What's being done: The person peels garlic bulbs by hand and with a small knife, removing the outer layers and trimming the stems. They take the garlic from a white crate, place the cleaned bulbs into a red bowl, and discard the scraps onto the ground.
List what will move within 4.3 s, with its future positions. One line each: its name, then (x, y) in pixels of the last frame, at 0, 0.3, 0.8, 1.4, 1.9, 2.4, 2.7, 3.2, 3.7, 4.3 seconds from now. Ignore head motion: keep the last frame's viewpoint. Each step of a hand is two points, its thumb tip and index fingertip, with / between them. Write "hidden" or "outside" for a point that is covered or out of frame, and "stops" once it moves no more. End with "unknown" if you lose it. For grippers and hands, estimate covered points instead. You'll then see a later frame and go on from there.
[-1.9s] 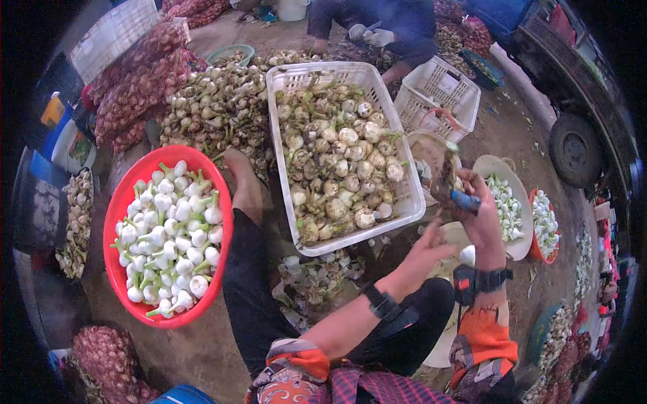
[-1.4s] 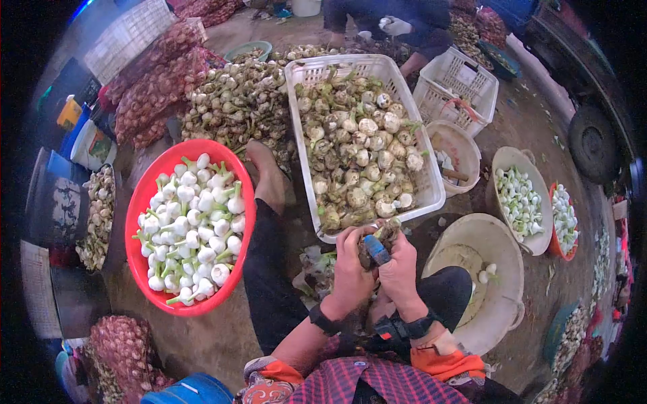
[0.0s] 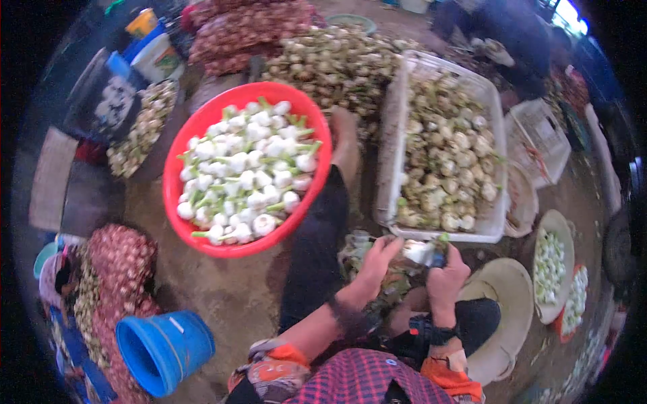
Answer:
small knife with blue handle: (438, 258) (430, 264) (429, 265) (433, 274) (434, 276) (416, 298) (410, 275) (474, 268) (429, 198) (430, 214)
garlic bulb with green stem: (417, 250) (405, 244) (404, 257) (416, 249) (419, 236) (396, 232) (413, 250) (476, 256) hidden hidden
left hand: (401, 241)/(403, 237) (424, 252)/(413, 226) (407, 271)/(410, 234) (399, 257)/(411, 243) (408, 226)/(427, 234) (383, 222)/(419, 232) (396, 239)/(413, 242) (398, 285)/(406, 260) (396, 282)/(402, 258) (418, 246)/(425, 242)
right hand: (439, 260)/(442, 241) (428, 263)/(430, 243) (427, 274)/(426, 246) (422, 282)/(427, 262) (435, 280)/(434, 264) (439, 297)/(435, 289) (420, 271)/(425, 237) (468, 261)/(477, 243) (429, 202)/(433, 192) (438, 216)/(441, 203)

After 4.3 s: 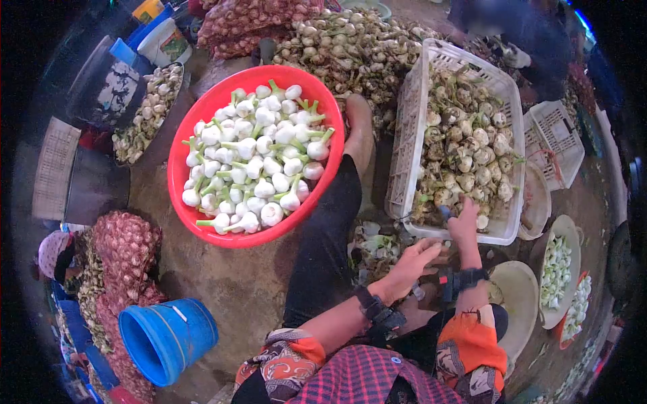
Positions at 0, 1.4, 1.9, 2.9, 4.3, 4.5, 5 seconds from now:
small knife with blue handle: (445, 212) (438, 273) (429, 280) (437, 282) (463, 286) (417, 287) (455, 209)
garlic bulb with long pale stem: (457, 206) (415, 263) (406, 269) (406, 269) (371, 243) (376, 246) (388, 244)
left hand: (433, 247)/(440, 243) (425, 284)/(421, 250) (416, 278)/(418, 261) (409, 256)/(417, 253) (363, 231)/(389, 226) (364, 230)/(390, 223) (379, 232)/(395, 225)
right hand: (453, 214)/(457, 201) (434, 268)/(433, 250) (424, 277)/(425, 267) (450, 269)/(446, 258) (459, 285)/(454, 276) (425, 291)/(420, 275) (457, 213)/(451, 195)

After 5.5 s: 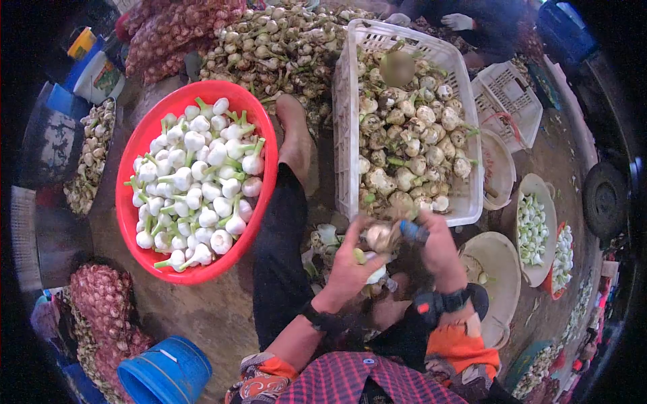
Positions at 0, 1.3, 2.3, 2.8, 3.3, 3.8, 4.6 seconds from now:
small knife with blue handle: (409, 230) (408, 281) (400, 280) (394, 290) (396, 292) (401, 282) (376, 292)
garlic bulb with long pale stem: (374, 272) (374, 312) (358, 312) (359, 313) (360, 323) (361, 314) (356, 317)
garlic bulb with green stem: (380, 236) (377, 285) (364, 283) (364, 283) (370, 293) (376, 285) (368, 288)
left hand: (383, 253)/(369, 221) (385, 298)/(376, 264) (369, 293)/(368, 256) (377, 299)/(369, 260) (374, 293)/(381, 270) (378, 294)/(377, 274) (368, 291)/(372, 263)
right hand: (405, 222)/(397, 205) (396, 289)/(393, 262) (407, 284)/(408, 257) (384, 288)/(382, 270) (392, 291)/(387, 278) (399, 283)/(395, 269) (396, 301)/(387, 281)

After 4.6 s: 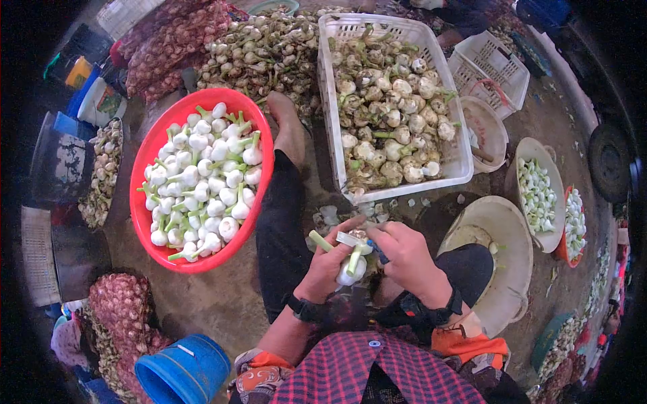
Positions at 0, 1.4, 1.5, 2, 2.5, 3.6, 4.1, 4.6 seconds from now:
small knife with blue handle: (364, 243) (448, 217) (454, 216) (427, 237) (478, 229) (381, 155) (368, 214) (387, 228)
garlic bulb with long pale stem: (349, 273) (353, 272) (369, 264) (393, 255) (370, 248) (271, 185) hidden hidden
garlic bulb with green stem: (357, 242) (424, 215) (433, 212) (411, 226) (458, 219) hidden hidden hidden
unpeeled brownish garlic bulb: hidden hidden hidden hidden hidden (378, 146) (364, 196) (368, 231)
left hand: (356, 244)/(359, 218) (370, 257)/(366, 234) (387, 246)/(380, 233) (402, 230)/(399, 227) (375, 226)/(377, 227) (250, 170)/(271, 158) (346, 198)/(351, 190) (382, 243)/(362, 202)
right hand: (386, 253)/(371, 230) (446, 212)/(432, 205) (452, 215)/(444, 202) (424, 234)/(423, 219) (492, 221)/(478, 212) (387, 155)/(378, 144) (364, 209)/(369, 181) (380, 224)/(379, 207)

